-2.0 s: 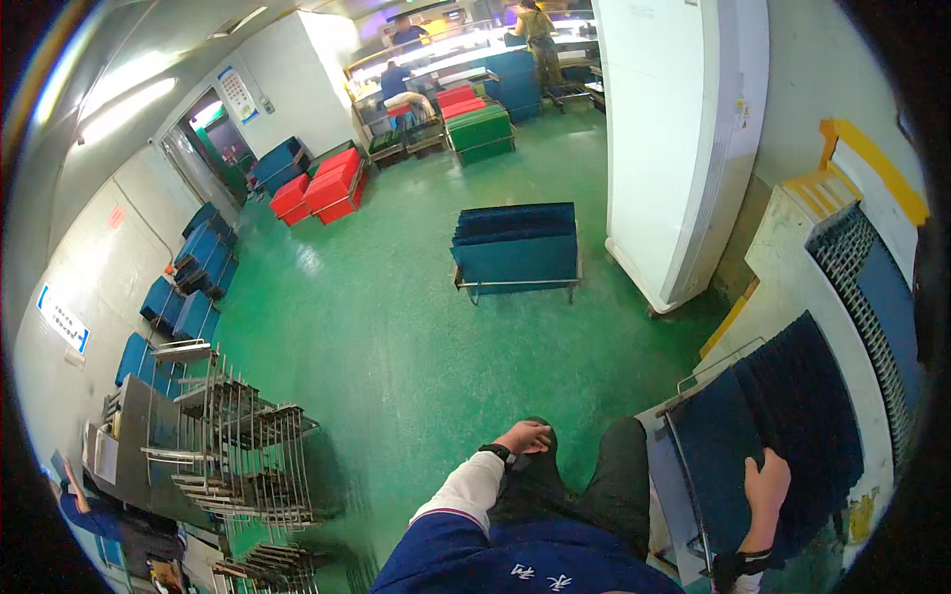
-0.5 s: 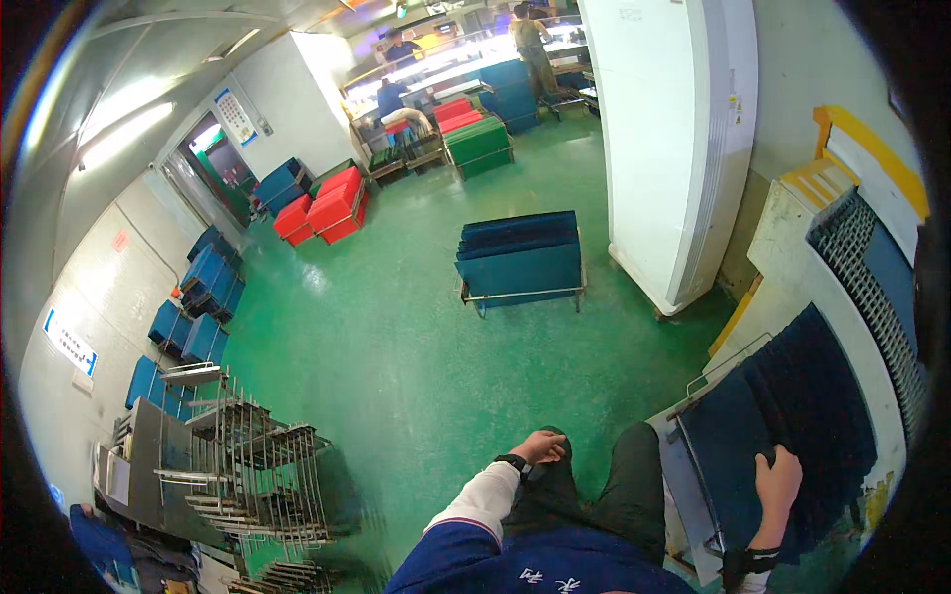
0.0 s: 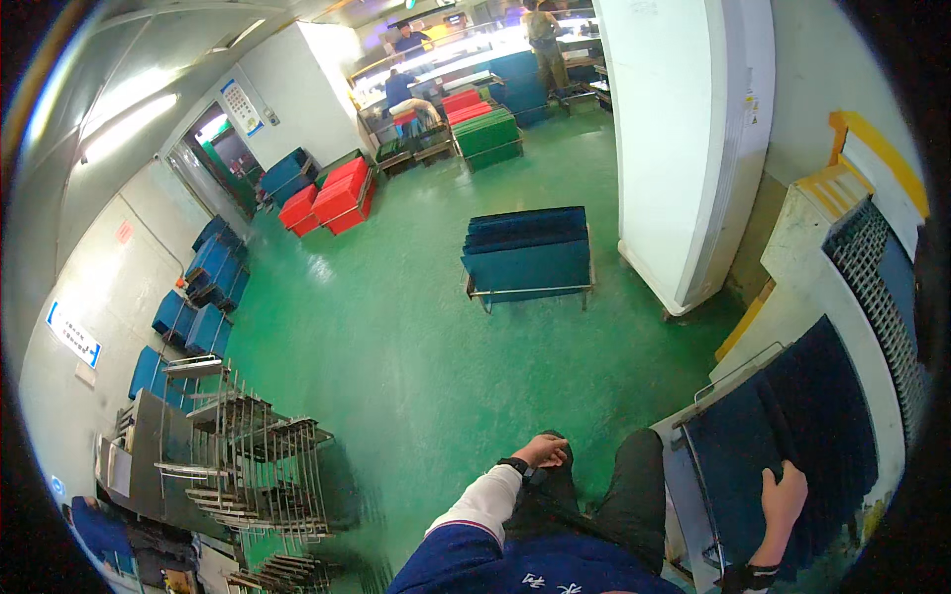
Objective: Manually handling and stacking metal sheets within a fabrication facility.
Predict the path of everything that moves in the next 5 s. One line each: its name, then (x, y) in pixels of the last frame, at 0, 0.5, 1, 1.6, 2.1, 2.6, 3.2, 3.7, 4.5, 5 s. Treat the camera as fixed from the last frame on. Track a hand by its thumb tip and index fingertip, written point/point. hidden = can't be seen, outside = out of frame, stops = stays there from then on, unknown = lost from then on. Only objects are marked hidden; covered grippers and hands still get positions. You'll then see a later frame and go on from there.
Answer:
blue metal sheet: (739, 468) (739, 469) (735, 476) (733, 476) (739, 465) (736, 465) (737, 467) (734, 469) (742, 472) (856, 430)
right hand: (770, 475)/(788, 465) (771, 475)/(788, 464) (773, 471)/(790, 458) (769, 476)/(787, 462) (772, 477)/(789, 463) (770, 477)/(787, 465) (771, 476)/(788, 465) (771, 476)/(788, 464) (806, 473)/(825, 451) unknown

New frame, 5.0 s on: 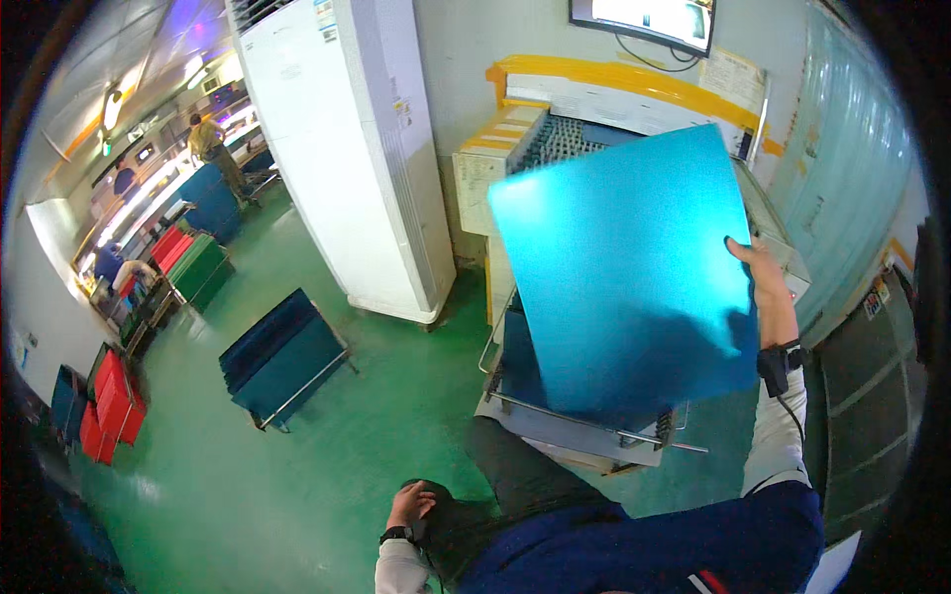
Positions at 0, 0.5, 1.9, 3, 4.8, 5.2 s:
blue metal sheet: (630, 272) (647, 191) (643, 183) (601, 163) stops
blue metal sheet: (523, 364) (523, 364) (523, 364) (523, 364) (568, 380) (568, 381)
right hand: (724, 249)/(718, 245) (687, 232)/(685, 234) (664, 226)/(657, 229) (608, 372)/(604, 354) (606, 357)/(614, 340) unknown

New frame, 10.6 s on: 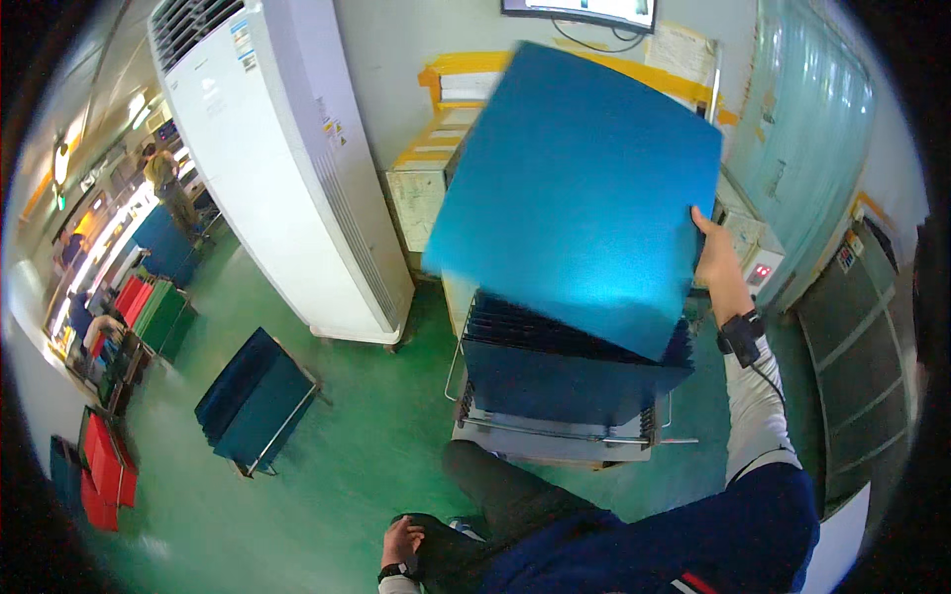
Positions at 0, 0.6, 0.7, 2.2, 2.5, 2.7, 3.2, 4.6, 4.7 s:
blue metal sheet: (582, 200) (610, 202) (605, 201) (598, 190) (598, 188) (600, 188) (572, 184) stops
blue metal sheet: (565, 383) (565, 383) (565, 383) (565, 383) (565, 383) (565, 383) (565, 383) (538, 394) (535, 394)
right hand: (695, 207)/(682, 210) (644, 239)/(641, 242) (639, 238)/(636, 241) (617, 226)/(617, 231) (617, 224)/(616, 230) (618, 222)/(614, 229) (582, 290)/(578, 298) (559, 375)/(560, 363) (560, 374)/(563, 363)

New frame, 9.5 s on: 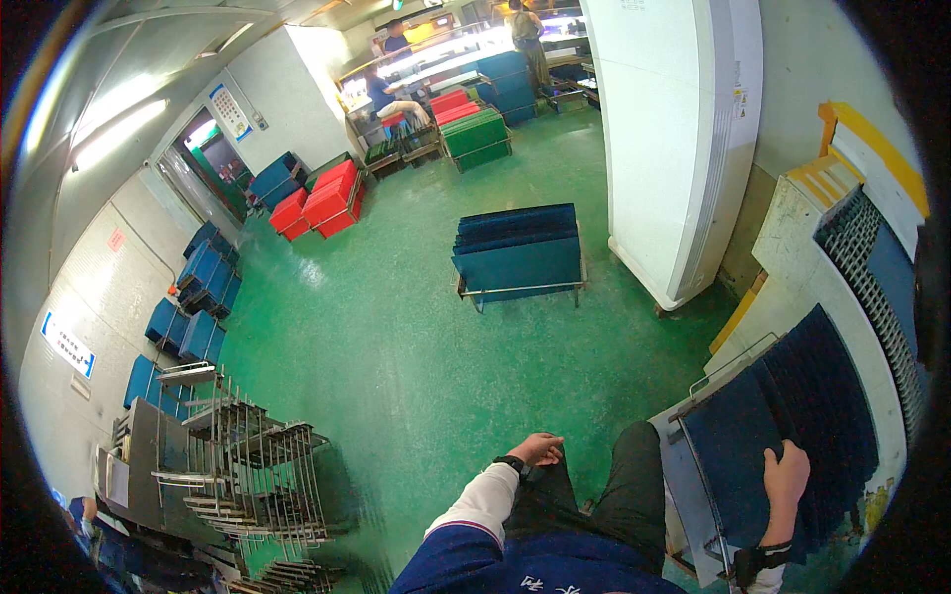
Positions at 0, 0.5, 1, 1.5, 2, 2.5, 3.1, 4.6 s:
blue metal sheet: (733, 456) (733, 456) (732, 456) (768, 444) (856, 389) (902, 348) (889, 358) (891, 352)
right hand: (773, 454)/(787, 447) (774, 454)/(789, 445) (775, 453)/(791, 439) (840, 435)/(857, 411) unknown

